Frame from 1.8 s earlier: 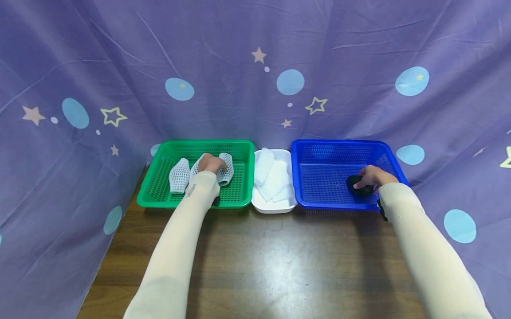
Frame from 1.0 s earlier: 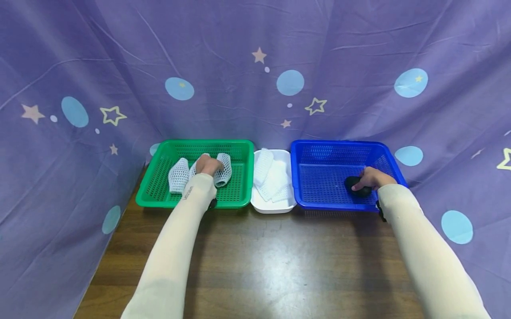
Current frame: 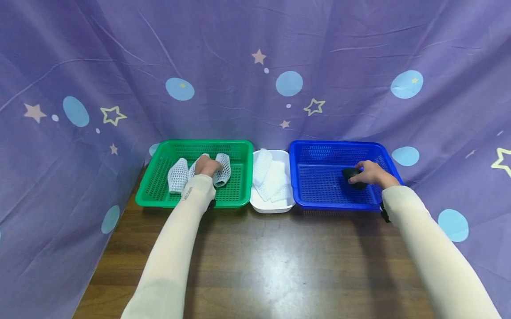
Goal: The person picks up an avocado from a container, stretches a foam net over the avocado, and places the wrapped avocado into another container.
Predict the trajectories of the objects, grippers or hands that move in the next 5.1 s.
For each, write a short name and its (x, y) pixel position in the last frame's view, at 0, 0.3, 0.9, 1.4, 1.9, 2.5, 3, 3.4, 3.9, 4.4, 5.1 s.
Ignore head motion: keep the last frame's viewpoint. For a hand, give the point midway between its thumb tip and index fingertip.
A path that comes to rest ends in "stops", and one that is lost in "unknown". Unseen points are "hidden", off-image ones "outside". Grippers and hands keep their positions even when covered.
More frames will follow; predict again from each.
dark green avocado: (354, 177) (346, 172) (320, 182) (299, 201) (289, 219) (283, 235) (283, 240) stops
left hand: (211, 168) (210, 167) (208, 165) (210, 164) (216, 165) (238, 159) (251, 158) (259, 163) (267, 162) (269, 166) (269, 173)
right hand: (347, 174) (338, 171) (311, 183) (291, 202) (281, 220) (276, 236) stops

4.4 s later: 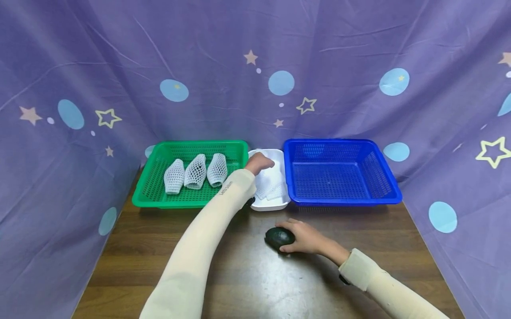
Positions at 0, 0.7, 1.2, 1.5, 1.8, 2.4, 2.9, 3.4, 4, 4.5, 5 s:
white foam net sleeve: hidden hidden hidden hidden hidden (265, 167) (267, 168) (273, 168) (274, 167) (267, 190) (263, 208)
left hand: (264, 165) (265, 171) (266, 171) (265, 171) (264, 171) (261, 167) (256, 167) (256, 171) (259, 174) (252, 196) (249, 215)

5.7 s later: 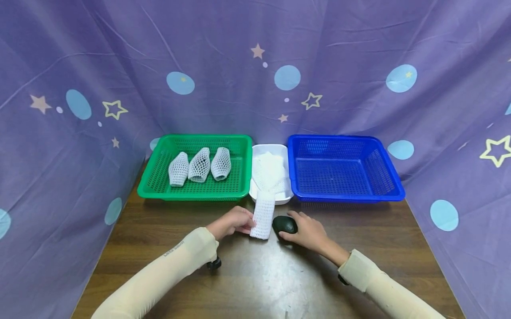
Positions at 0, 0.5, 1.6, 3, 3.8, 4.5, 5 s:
left hand: (249, 224) (246, 230) (249, 232) (253, 222) (256, 224) (259, 220) (260, 219)
right hand: (278, 223) (278, 223) (272, 220) (258, 229) (264, 221) stops

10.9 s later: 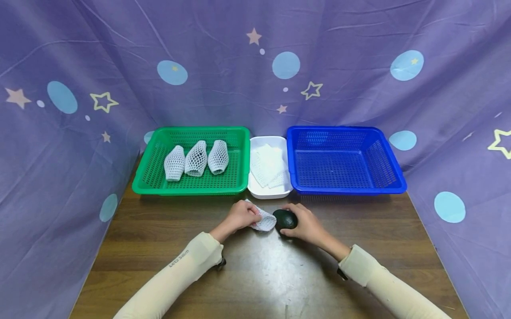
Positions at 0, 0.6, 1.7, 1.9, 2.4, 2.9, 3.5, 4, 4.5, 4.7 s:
white foam net sleeve: (263, 219) (263, 219) (262, 218) (262, 218) (258, 215) (259, 213) (250, 204) (254, 201) (255, 206) (257, 205)
left hand: (253, 219) (253, 219) (254, 219) (254, 218) (254, 217) (254, 217) (256, 218) (257, 221) (262, 225) (264, 223)
right hand: (276, 219) (275, 220) (277, 211) (274, 213) (269, 223) stops

